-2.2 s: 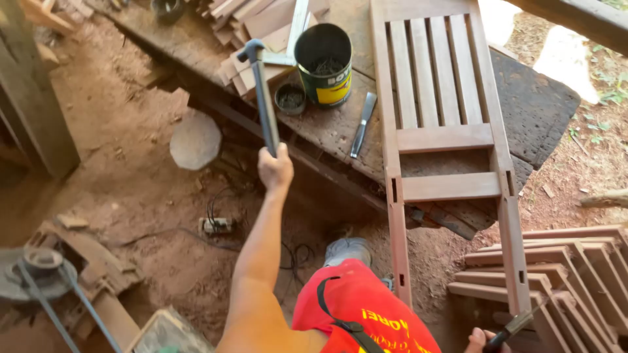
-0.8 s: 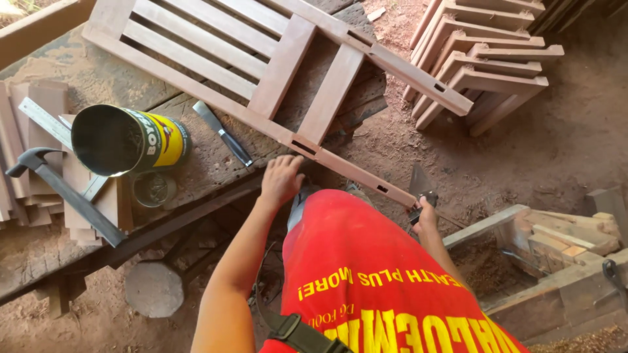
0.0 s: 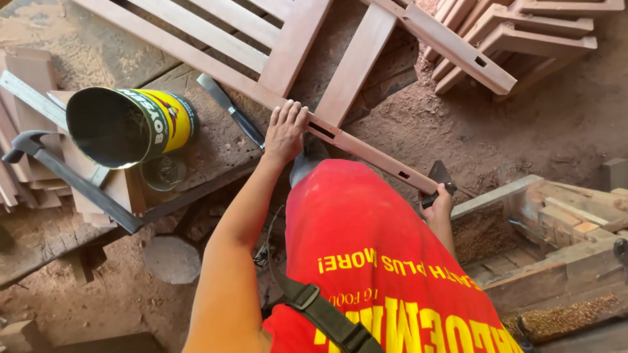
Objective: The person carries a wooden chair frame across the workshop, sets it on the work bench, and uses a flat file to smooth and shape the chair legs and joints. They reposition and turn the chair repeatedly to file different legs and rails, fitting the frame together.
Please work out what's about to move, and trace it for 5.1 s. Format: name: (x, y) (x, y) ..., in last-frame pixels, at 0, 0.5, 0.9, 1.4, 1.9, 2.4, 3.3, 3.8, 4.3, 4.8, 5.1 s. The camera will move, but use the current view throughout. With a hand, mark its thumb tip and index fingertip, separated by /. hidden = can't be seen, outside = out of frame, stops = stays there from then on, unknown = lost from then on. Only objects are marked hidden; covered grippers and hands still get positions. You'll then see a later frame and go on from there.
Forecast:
slatted wooden chair frame: (297, 41) (300, 52) (302, 67) (336, 47) outside outside (380, 23) (373, 15) (317, 43) (317, 31) (308, 54)
black-handled hand saw: (440, 180) (478, 194) (563, 238) outside outside outside outside (518, 43) (474, 92) (478, 76) (484, 86)
left hand: (300, 133)/(306, 109) (303, 121)/(303, 115) (307, 130)/(308, 120) (397, 28)/outside outside outside (415, 111)/(404, 71) (403, 109)/(396, 66) (353, 108)/(334, 79) (347, 107)/(330, 77) (365, 76)/(347, 69)
right hand: (445, 182)/(440, 186) (465, 213)/(466, 219) (523, 252)/(536, 249) outside outside outside outside/(624, 97) (587, 120)/(590, 127) (515, 147)/(525, 122) (519, 151)/(514, 118) (528, 142)/(520, 109)

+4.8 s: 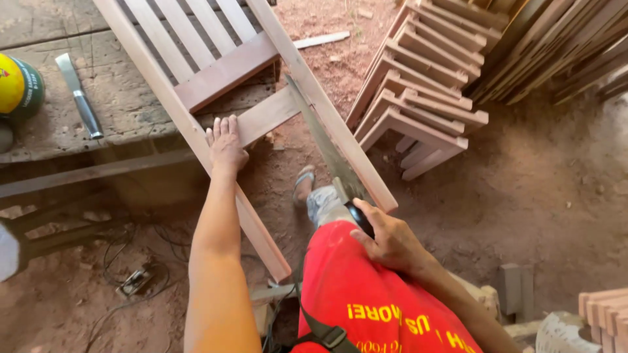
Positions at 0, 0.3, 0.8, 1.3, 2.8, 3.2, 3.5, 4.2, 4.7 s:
slatted wooden chair frame: (228, 72) (212, 89) (211, 96) (182, 96) (215, 93) (197, 94) (196, 96) (192, 105) (191, 110)
black-handled hand saw: (329, 152) (331, 162) (332, 180) (311, 181) (328, 211) (309, 181) (309, 181) (327, 201) (309, 161)
left hand: (242, 149)/(229, 116) (260, 124)/(248, 114) (272, 107)/(267, 123) (250, 113)/(244, 123) (277, 105)/(276, 115) (268, 104)/(262, 117) stops
right hand: (351, 230)/(353, 198) (356, 223)/(356, 191) (363, 240)/(365, 208) (331, 245)/(335, 217) (343, 256)/(343, 229) (338, 260)/(342, 228) (335, 258)/(338, 229) (351, 269)/(355, 239) (343, 243)/(346, 214)

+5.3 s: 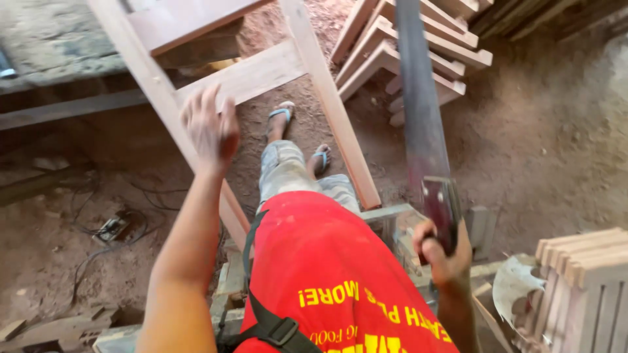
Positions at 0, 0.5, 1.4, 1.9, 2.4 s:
slatted wooden chair frame: (201, 20) outside outside outside outside
black-handled hand saw: (424, 118) (385, 115) (265, 134) outside outside
left hand: (233, 99)/(219, 84) (257, 212)/(262, 206) (92, 157)/(83, 153) (165, 212)/(178, 212) (230, 208)/(241, 194)
right hand: (421, 236)/(421, 234) (388, 152)/(399, 132) (278, 160)/(301, 148) (225, 90)/(224, 51) outside

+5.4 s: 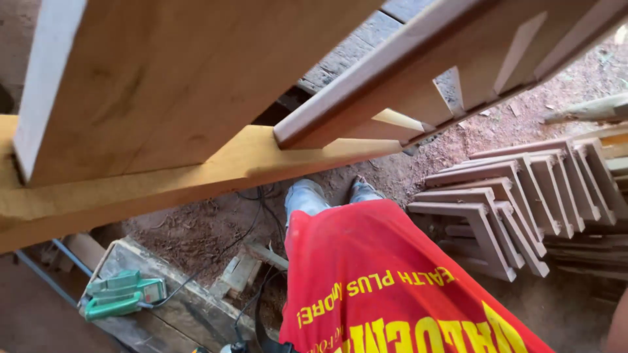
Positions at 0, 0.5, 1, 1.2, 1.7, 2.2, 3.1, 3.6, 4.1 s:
slatted wooden chair frame: hidden hidden (289, 98) (273, 84) (264, 80) (266, 75) (293, 34) (267, 34) (260, 61)
black-handled hand saw: hidden hidden (410, 7) hidden hidden hidden (465, 28) (417, 65) (306, 151)

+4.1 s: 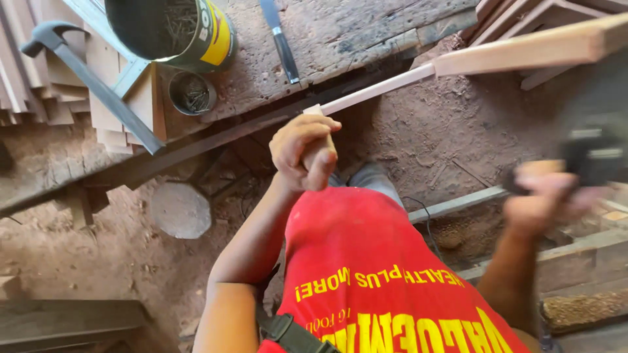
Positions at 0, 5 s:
slatted wooden chair frame: (378, 90) (362, 196)
black-handled hand saw: (594, 127) (316, 173)
left hand: (331, 151)/(327, 129) (250, 173)/(266, 164)
right hand: (565, 171)/(542, 180) (326, 216)/(335, 199)

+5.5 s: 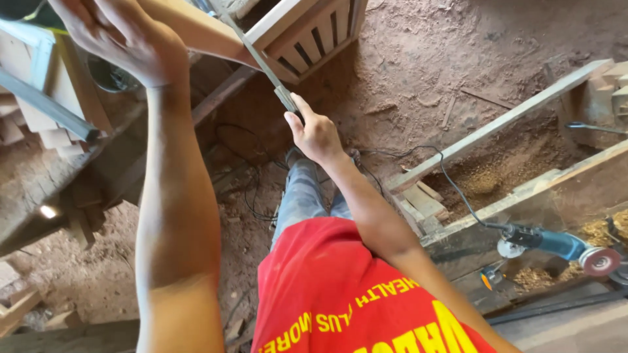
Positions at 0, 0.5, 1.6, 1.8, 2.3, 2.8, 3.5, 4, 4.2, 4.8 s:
slatted wooden chair frame: (290, 26) (293, 13) (295, 2) (301, 7) (313, 16) (312, 10) (309, 17) (328, 15) outside outside
black-handled hand saw: (255, 55) (252, 48) (298, 111) (252, 46) (271, 70) (280, 85) (298, 117) (252, 44) (306, 118) (317, 131)
right hand: (293, 120)/(299, 98) (298, 127)/(304, 105) (355, 203)/(358, 182) (309, 140)/(311, 116) (311, 143)/(315, 119) (323, 155)/(327, 132) (336, 185)/(341, 160) (305, 131)/(310, 108) (348, 196)/(351, 170) (365, 209)/(367, 184)

